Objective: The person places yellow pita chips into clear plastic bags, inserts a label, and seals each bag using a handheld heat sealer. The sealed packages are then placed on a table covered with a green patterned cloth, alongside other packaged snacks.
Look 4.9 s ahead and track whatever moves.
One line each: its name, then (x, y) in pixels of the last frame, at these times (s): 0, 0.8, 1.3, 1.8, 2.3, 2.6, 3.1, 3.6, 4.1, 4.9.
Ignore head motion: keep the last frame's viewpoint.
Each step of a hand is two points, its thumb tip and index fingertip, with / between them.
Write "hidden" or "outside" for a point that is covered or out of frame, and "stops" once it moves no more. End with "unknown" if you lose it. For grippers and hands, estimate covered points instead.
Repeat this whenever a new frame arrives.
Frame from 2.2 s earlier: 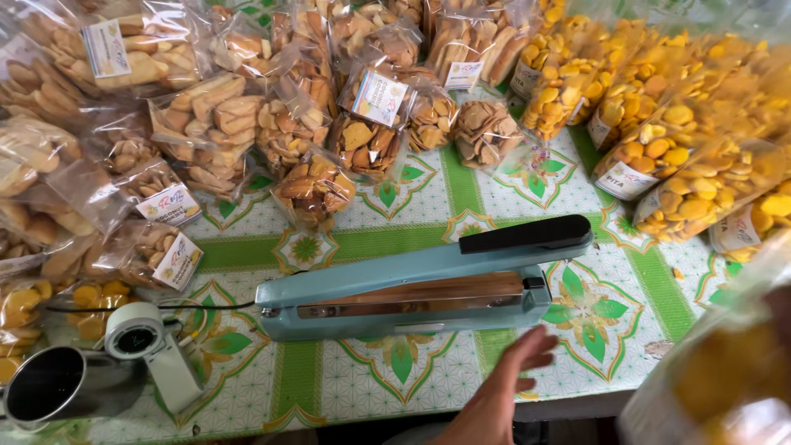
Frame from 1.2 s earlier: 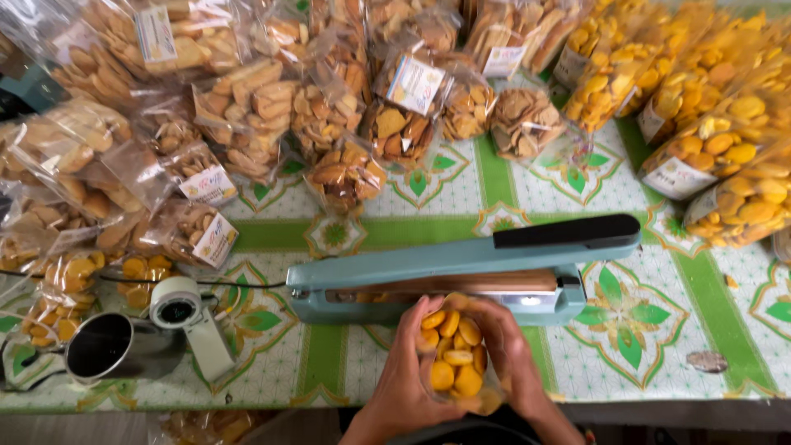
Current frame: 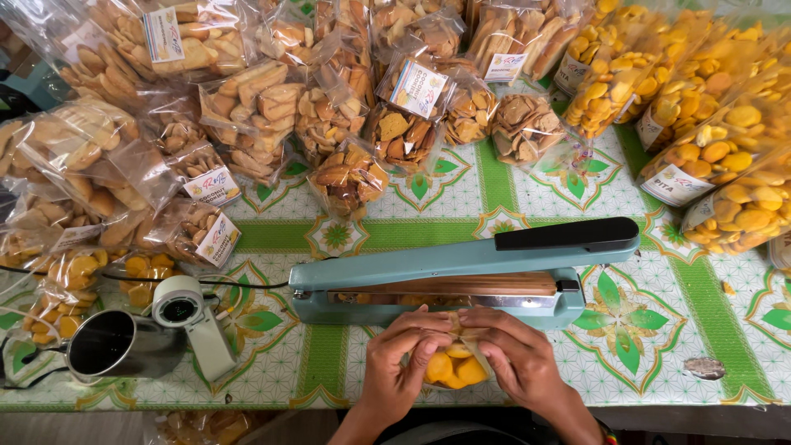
clear bag of yellow pita chips: (454, 358) (467, 374) (466, 362) (463, 356) (465, 358) (468, 390) (468, 361) (462, 344) stops
left hand: (439, 347)/(444, 346) (458, 363)/(453, 358) (462, 343)/(464, 335) (456, 332)/(446, 324) (459, 340)/(434, 329) (434, 346)/(440, 316) (419, 334)/(473, 340) (412, 314)/(466, 314) stops
right hand: (478, 351)/(473, 341) (482, 372)/(488, 364) (480, 345)/(477, 332) (482, 337)/(514, 319) (474, 347)/(474, 329) (479, 337)/(476, 331) (464, 301)/(460, 297) (470, 291)/(456, 282) (588, 161)/(560, 161) (488, 240)/(490, 237)

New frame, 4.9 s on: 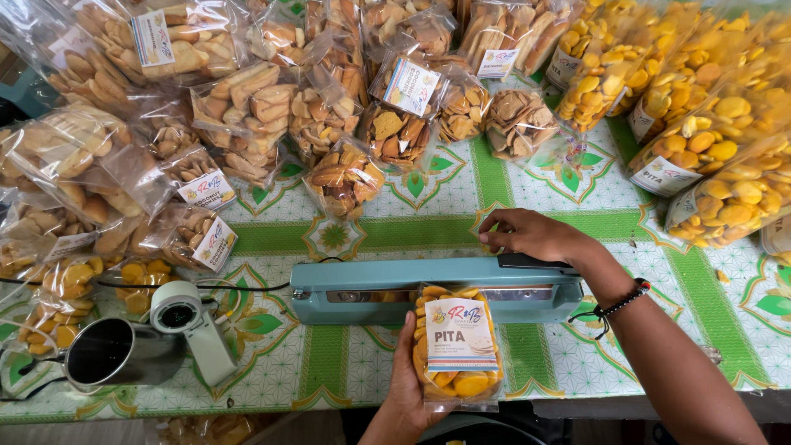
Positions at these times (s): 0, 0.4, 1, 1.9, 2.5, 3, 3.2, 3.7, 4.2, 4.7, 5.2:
clear bag of yellow pita chips: (456, 345) (457, 346) (457, 346) (457, 346) (457, 347) (458, 350) (457, 367) (446, 350) (459, 364) (485, 370) (485, 370)
left hand: (405, 314)/(461, 313) (405, 315)/(460, 314) (405, 314)/(461, 314) (406, 314)/(459, 313) (405, 315)/(459, 313) (408, 326)/(463, 325) (412, 360)/(457, 338) (441, 381)/(427, 308) (449, 353)/(442, 339) (510, 393)/(470, 311) (508, 394)/(471, 310)
right hand: (482, 239)/(484, 236) (482, 240)/(481, 236) (482, 240)/(482, 236) (482, 239)/(482, 236) (480, 239)/(481, 234) (492, 213)/(492, 191) (502, 296)/(487, 263) (465, 339)/(459, 330) (489, 357)/(485, 332) (489, 370)/(490, 336) (494, 367)/(496, 359)

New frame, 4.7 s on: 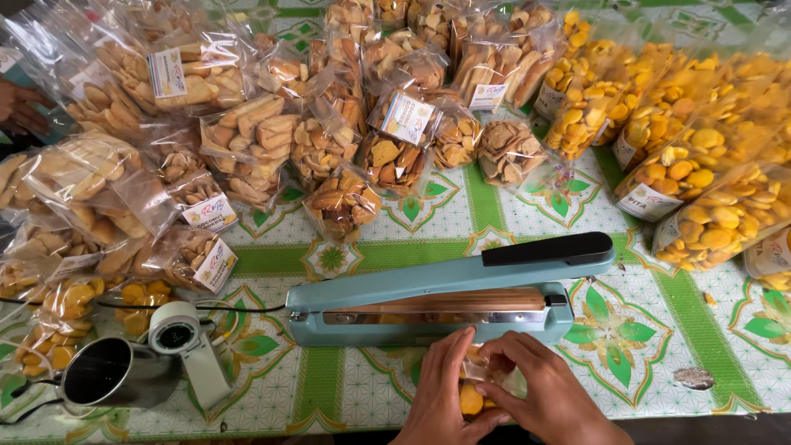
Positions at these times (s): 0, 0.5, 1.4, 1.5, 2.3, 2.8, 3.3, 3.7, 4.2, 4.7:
clear bag of yellow pita chips: (480, 387) (480, 387) (534, 215) (417, 206) stops
clear bag of yellow pita chips: (714, 227) (714, 227) (714, 227) (714, 227) (608, 376) (411, 362) (405, 370) (414, 371) (404, 371) (415, 376)
left hand: (506, 411)/(465, 329) (504, 412)/(467, 328) (476, 400)/(453, 342) (475, 403)/(460, 351) outside/(486, 360) (448, 412)/(393, 324) (440, 398)/(400, 374) (439, 410)/(413, 387) (416, 384)/(412, 390) (419, 383)/(424, 383)
right hand: (484, 388)/(485, 354) (489, 385)/(491, 377) (617, 217)/(620, 215) (643, 206)/(650, 208) (656, 319)/(663, 310) (498, 354)/(494, 309) (489, 415)/(468, 352) (473, 401)/(470, 363) (472, 377)/(460, 368) (453, 341)/(443, 340)

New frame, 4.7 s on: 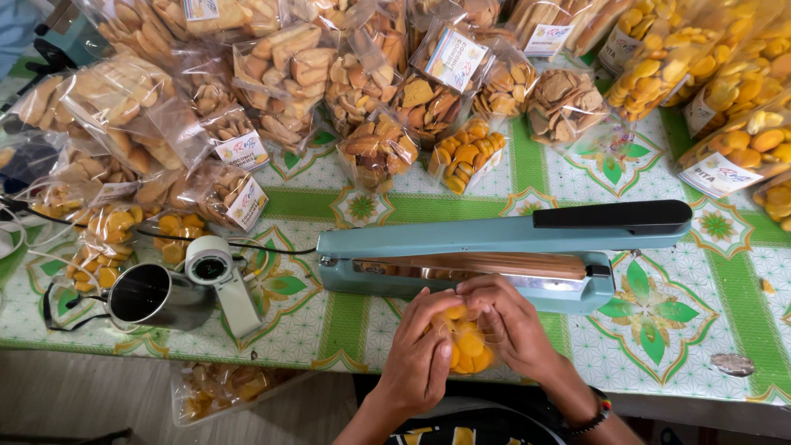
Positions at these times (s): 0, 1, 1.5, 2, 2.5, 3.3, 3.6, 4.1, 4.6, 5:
clear bag of yellow pita chips: (463, 339) (473, 344) (487, 347) (491, 333) (488, 333) (485, 333) (486, 337) (499, 361) (495, 340) (498, 325)
left hand: (447, 341)/(451, 341) (455, 329)/(462, 331) (471, 335)/(482, 332) (477, 314)/(477, 309) (481, 312)/(483, 300) (477, 307)/(441, 297) (478, 316)/(452, 291) (441, 331)/(494, 326) (443, 311)/(506, 323) (443, 293)/(514, 304)
right hand: (485, 303)/(474, 301) (487, 339)/(483, 324) (520, 348)/(513, 328) (508, 318)/(506, 317) (501, 307)/(499, 298) (500, 312)/(529, 284) (491, 324)/(500, 298) (506, 301)/(504, 300) (497, 282)/(495, 280) (500, 281)/(482, 266)

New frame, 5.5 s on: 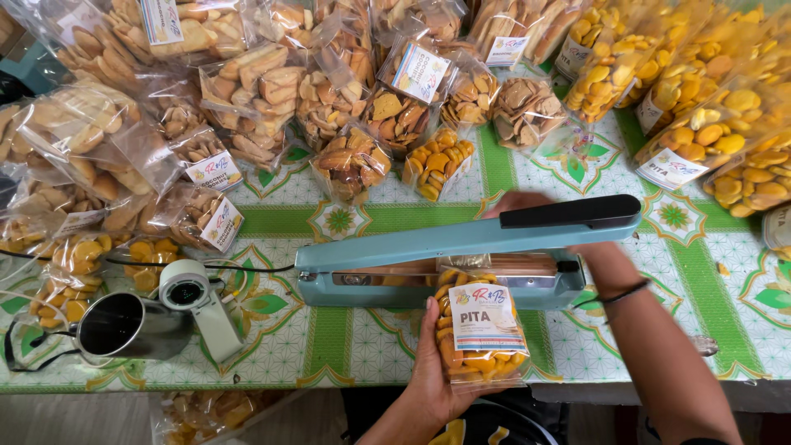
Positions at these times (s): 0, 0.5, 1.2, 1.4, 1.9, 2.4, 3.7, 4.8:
clear bag of yellow pita chips: (480, 325) (482, 325) (480, 323) (482, 321) (483, 322) (486, 321) (485, 322) (487, 363)
teal heat sealer with black-handled lever: (450, 257) (446, 268) (442, 270) (441, 269) (440, 271) (440, 270) (439, 270) (458, 257)
left hand: (423, 300)/(491, 303) (422, 300)/(490, 303) (419, 296)/(491, 303) (420, 295)/(492, 302) (420, 294)/(492, 301) (421, 294)/(493, 301) (422, 294)/(495, 301) (435, 360)/(472, 316)
right hand: (515, 225)/(495, 210) (465, 228)/(459, 227) (453, 246)/(449, 247) (453, 247)/(450, 248) (450, 242)/(449, 239) (451, 237)/(454, 229) (453, 238)/(457, 229) (503, 304)/(489, 274)

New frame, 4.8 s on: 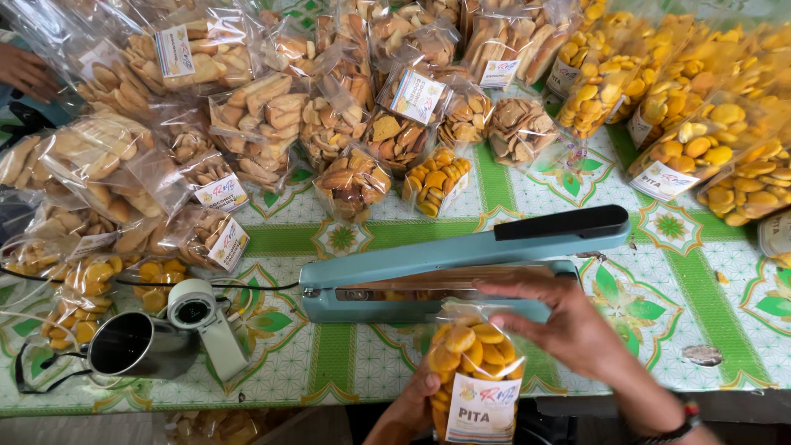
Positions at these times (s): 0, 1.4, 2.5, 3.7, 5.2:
clear bag of yellow pita chips: (477, 373) (686, 279) (504, 173) stops
clear bag of yellow pita chips: (686, 156) (686, 156) (652, 370) (469, 351) (466, 349)
left hand: (433, 378)/(470, 335) (455, 354)/(429, 311) (531, 426)/(517, 345) (457, 333)/(455, 332) (451, 323)/(460, 322)
right hand: (495, 319)/(480, 291) (653, 315)/(725, 252) (664, 343)/(673, 326) (493, 356)/(485, 337) (483, 331)/(479, 321)

